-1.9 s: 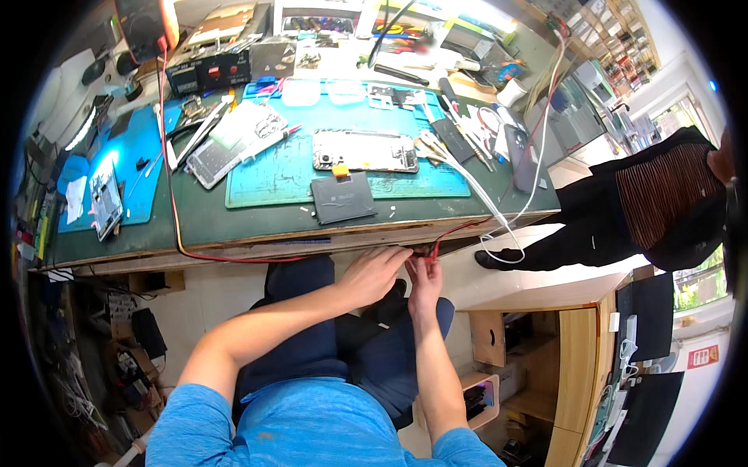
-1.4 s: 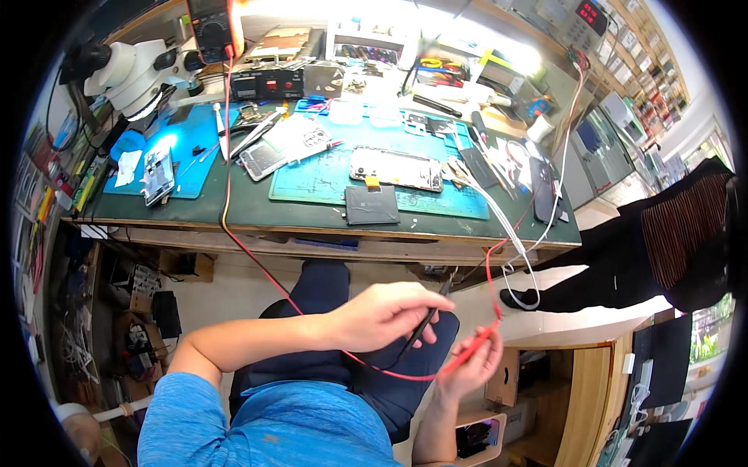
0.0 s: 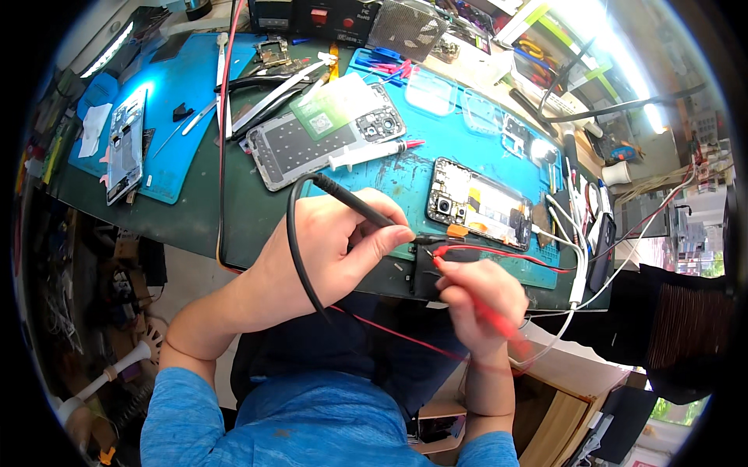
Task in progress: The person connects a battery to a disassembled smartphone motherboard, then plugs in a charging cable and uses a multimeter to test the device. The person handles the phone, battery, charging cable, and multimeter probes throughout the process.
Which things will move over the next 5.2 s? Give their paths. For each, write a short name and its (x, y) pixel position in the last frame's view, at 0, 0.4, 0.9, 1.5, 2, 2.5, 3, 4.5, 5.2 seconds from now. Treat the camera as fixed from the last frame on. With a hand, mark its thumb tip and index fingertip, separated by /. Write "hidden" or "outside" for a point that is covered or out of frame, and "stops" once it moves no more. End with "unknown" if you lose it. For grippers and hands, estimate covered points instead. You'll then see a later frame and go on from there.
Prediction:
black multimeter probe: (354, 203) (385, 179) (422, 141) (418, 175) (405, 215) (428, 271) (423, 271) (407, 268) (400, 269)
red multimeter probe: (489, 313) (502, 295) (517, 266) (515, 287) (573, 302) (534, 263) (529, 265) (508, 258) (536, 268)
black phone battery: (435, 272) (435, 272) (435, 272) (488, 261) (480, 261) stops
red alligator clip lead: (441, 252) (492, 248) (515, 219) (500, 236) (524, 282) (482, 261) (477, 264) (465, 254) (491, 249)
black alligator clip lead: (425, 239) (463, 208) (487, 181) (486, 212) (471, 241) (460, 255) (459, 255) (451, 251) (464, 249)
left hand: (401, 240)/(395, 228) (434, 196)/(435, 189) (465, 168)/(462, 162) (453, 206)/(451, 195) (437, 245)/(445, 228) (418, 274)/(442, 262) (424, 276)/(442, 259) (421, 275)/(436, 256) (428, 266)/(445, 253)
right hand: (431, 289)/(437, 272) (479, 287)/(479, 277) (487, 268)/(505, 256) (477, 297)/(504, 257) (568, 309)/(541, 281) (495, 244)/(489, 255) (485, 241)/(485, 253) (470, 234)/(474, 247) (511, 240)/(498, 245)

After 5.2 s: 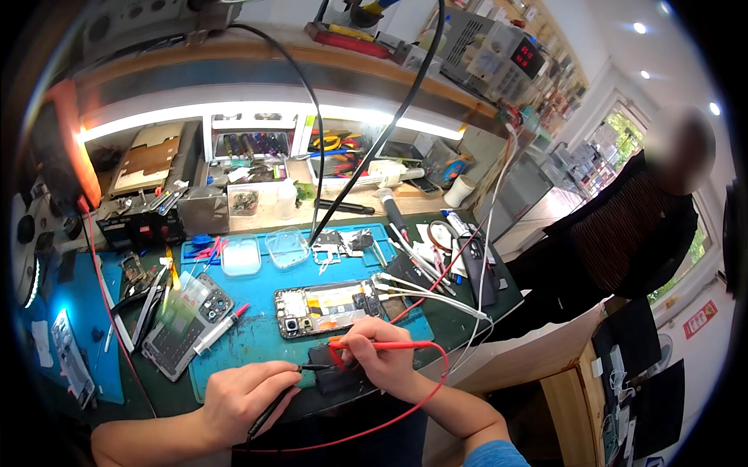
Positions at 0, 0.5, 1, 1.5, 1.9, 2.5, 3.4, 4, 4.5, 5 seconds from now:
black multimeter probe: (273, 403) (255, 355) (258, 354) (259, 356) (252, 359) (296, 432) (293, 434) (296, 425) stops
red multimeter probe: (383, 346) (378, 363) (371, 364) (370, 364) (367, 367) (341, 442) (315, 452) (314, 440) (310, 430) (320, 437)
white multi-head charging cable: (450, 301) (450, 301) (450, 301) (450, 301) (450, 301) (450, 301) (435, 300) (438, 303) (439, 301) (437, 293)
red alligator clip lead: (335, 355) (332, 372) (327, 370) (326, 370) (320, 370) (331, 380) (349, 394) (349, 390) (350, 391) (354, 386)
black alligator clip lead: (313, 367) (309, 356) (311, 358) (311, 358) (306, 359) (313, 370) (325, 386) (325, 381) (328, 378) (330, 377)
disassembled smartphone: (328, 308) (328, 308) (328, 308) (328, 308) (328, 308) (328, 308) (328, 308) (325, 309) (309, 311) (309, 311)
left hand: (295, 390)/(297, 378) (286, 367)/(286, 357) (289, 367)/(289, 357) (289, 369)/(290, 357) (285, 369)/(285, 358) (326, 417)/(335, 394) (339, 424)/(340, 409) (338, 421)/(337, 404) (340, 416)/(338, 400) (342, 415)/(342, 399)
right hand: (344, 341)/(343, 347) (332, 358)/(338, 366) (325, 356)/(334, 363) (323, 356)/(332, 362) (320, 361)/(330, 366) (315, 431)/(339, 412) (386, 304)/(384, 295) (391, 301)/(377, 293) (399, 296)/(379, 287) (504, 141)/(503, 130)

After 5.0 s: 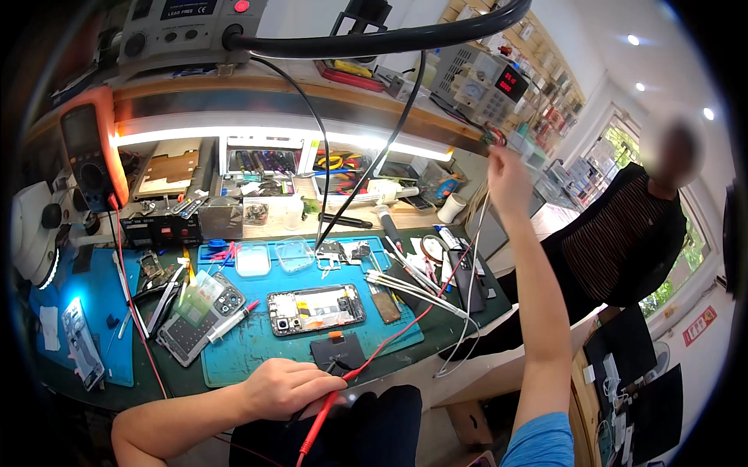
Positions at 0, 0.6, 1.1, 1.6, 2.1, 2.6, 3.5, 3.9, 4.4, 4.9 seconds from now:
black multimeter probe: (302, 409) (300, 413) (300, 412) (281, 354) (295, 346) (287, 340) (295, 339) (298, 347) (297, 361) (283, 326)
red multimeter probe: (319, 421) (320, 422) (321, 421) (287, 317) (311, 331) (288, 328) (296, 326) (304, 336) (323, 348) (358, 314)
red alligator clip lead: (352, 375) (351, 376) (350, 374) (337, 351) (355, 344) (369, 324) (355, 332) (349, 336) (349, 350) (337, 360)
black alligator clip lead: (331, 367) (330, 368) (331, 366) hidden hidden hidden (333, 342) (327, 343) (320, 344) (313, 345)
left hand: (340, 402)/(341, 386) (341, 406)/(342, 388) (340, 402)/(341, 384) (322, 352)/(319, 345) (321, 346)/(330, 325) (317, 334)/(323, 317) (320, 336)/(326, 325) (322, 345)/(326, 334) (330, 360)/(330, 340) (296, 342)/(301, 329)
right hand: (491, 158)/(490, 148) (481, 130)/(486, 108) (488, 131)/(497, 115) (349, 343)/(335, 304) (353, 336)/(335, 321) (371, 342)/(365, 303) (361, 335)/(356, 324) (354, 342)/(357, 333) (336, 349)/(316, 316) (336, 341)/(332, 340)

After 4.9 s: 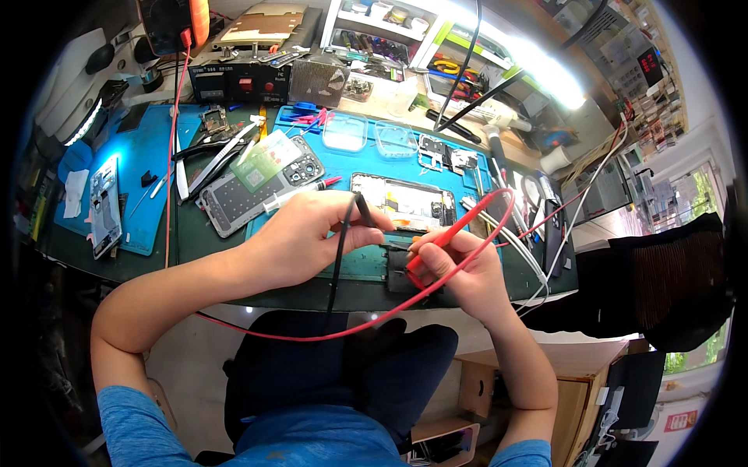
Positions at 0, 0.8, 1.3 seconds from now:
black multimeter probe: (366, 215) (338, 227) (335, 228)
red multimeter probe: (458, 226) (455, 256) (452, 259)
left hand: (376, 238)/(386, 224) (358, 254)/(369, 243) (357, 253)/(369, 243)
right hand: (423, 250)/(416, 249) (409, 254)/(409, 252) (405, 256)/(407, 254)

